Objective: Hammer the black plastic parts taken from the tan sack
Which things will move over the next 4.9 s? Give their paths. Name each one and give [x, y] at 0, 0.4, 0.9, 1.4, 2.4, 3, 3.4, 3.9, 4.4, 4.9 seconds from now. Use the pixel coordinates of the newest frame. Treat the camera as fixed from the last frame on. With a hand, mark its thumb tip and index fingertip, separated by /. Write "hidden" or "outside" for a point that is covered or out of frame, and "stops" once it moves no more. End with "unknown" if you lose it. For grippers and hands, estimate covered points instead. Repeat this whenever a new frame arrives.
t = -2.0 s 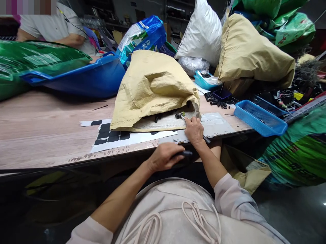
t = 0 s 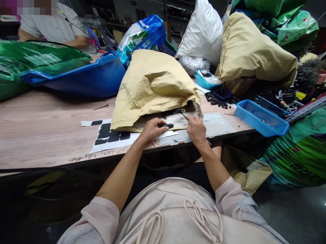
small mallet: [187, 119] [176, 128] [176, 127] [185, 119] [184, 120] [185, 120] [184, 120] [185, 119] [172, 128] [179, 122]
black plastic part: hidden hidden hidden hidden hidden hidden [162, 119] [165, 125] [162, 125] [165, 124]
left hand: [167, 128]/[167, 126] [167, 128]/[167, 126] [167, 127]/[168, 126] [167, 128]/[166, 126] [175, 156]/[173, 156] [171, 114]/[160, 114] [163, 123]/[159, 122] [166, 127]/[164, 125] stops
right hand: [190, 122]/[185, 116] [181, 130]/[174, 124] [182, 132]/[175, 125] [189, 122]/[184, 120] [187, 124]/[183, 120] [186, 124]/[183, 120] [187, 124]/[183, 120] [189, 122]/[185, 116] [176, 131]/[170, 125] [183, 125]/[178, 119]

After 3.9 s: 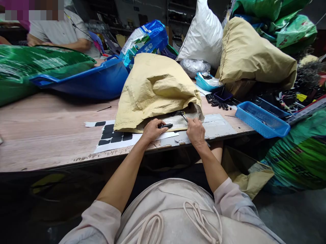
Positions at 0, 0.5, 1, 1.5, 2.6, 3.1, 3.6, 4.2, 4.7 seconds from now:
small mallet: [186, 120] [173, 129] [180, 123] [186, 121] [186, 121] [186, 121] [186, 121] [186, 120] [175, 127]
right hand: [190, 123]/[186, 118] [177, 132]/[171, 126] [184, 126]/[179, 120] [189, 124]/[185, 121] [189, 124]/[185, 120] [188, 124]/[185, 120] [188, 124]/[185, 120] [190, 123]/[185, 120] [179, 130]/[173, 124]

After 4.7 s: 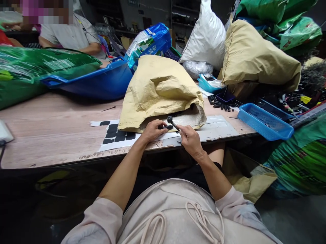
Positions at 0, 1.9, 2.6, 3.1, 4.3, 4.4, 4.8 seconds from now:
small mallet: [177, 128] [188, 121] [187, 122] [188, 122] [188, 120] [184, 123] [174, 129]
black plastic part: hidden hidden hidden [169, 113] [169, 126] [169, 126] [165, 126]
left hand: [167, 129]/[167, 127] [170, 162]/[172, 157] [170, 115]/[169, 113] [171, 115]/[167, 114] [167, 129]/[167, 127] stops
right hand: [181, 130]/[175, 125] [191, 125]/[188, 122] [191, 126]/[187, 123] [190, 126]/[187, 123] [192, 124]/[187, 119] [188, 127]/[183, 121] [179, 133]/[172, 127]

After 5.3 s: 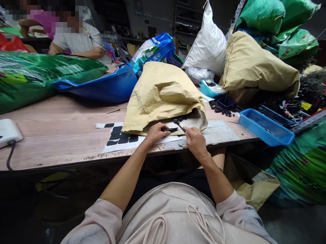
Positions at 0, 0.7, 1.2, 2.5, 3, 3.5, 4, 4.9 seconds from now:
small mallet: [182, 129] [190, 127] [190, 127] [190, 127] [189, 126] [176, 131] [184, 125] [191, 127]
black plastic part: [171, 130] [183, 150] hidden hidden hidden hidden hidden hidden
left hand: [169, 133]/[169, 131] [178, 152]/[179, 151] unknown
right hand: [187, 132]/[182, 127] [194, 132]/[191, 128] [194, 132]/[191, 128] [194, 132]/[191, 129] [191, 129]/[187, 123] [178, 133]/[173, 128] [189, 130]/[184, 124] [194, 133]/[190, 128]

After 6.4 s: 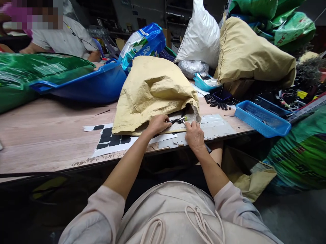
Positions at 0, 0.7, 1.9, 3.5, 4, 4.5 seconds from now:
small mallet: [185, 124] [175, 128] [187, 123] stops
black plastic part: [173, 121] [166, 128] [168, 127] hidden hidden hidden
left hand: [171, 124]/[170, 124] [167, 131]/[167, 128] [168, 130]/[166, 128] unknown
right hand: [189, 129]/[186, 125] [180, 130]/[174, 125] [191, 127]/[186, 124] stops

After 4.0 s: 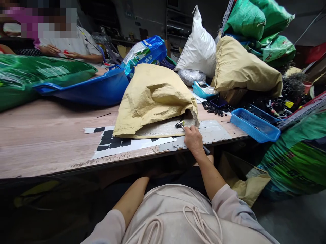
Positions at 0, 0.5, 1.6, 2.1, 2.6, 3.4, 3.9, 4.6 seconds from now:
small mallet: [184, 129] [183, 129] [185, 133] [184, 133] [184, 133] [185, 134] [180, 131] [173, 131]
right hand: [188, 132]/[184, 130] [187, 132]/[184, 129] [188, 136]/[184, 132] [188, 136]/[184, 134] [188, 136]/[184, 133] [187, 135]/[184, 134] [182, 133]/[177, 128] [176, 135]/[168, 127]

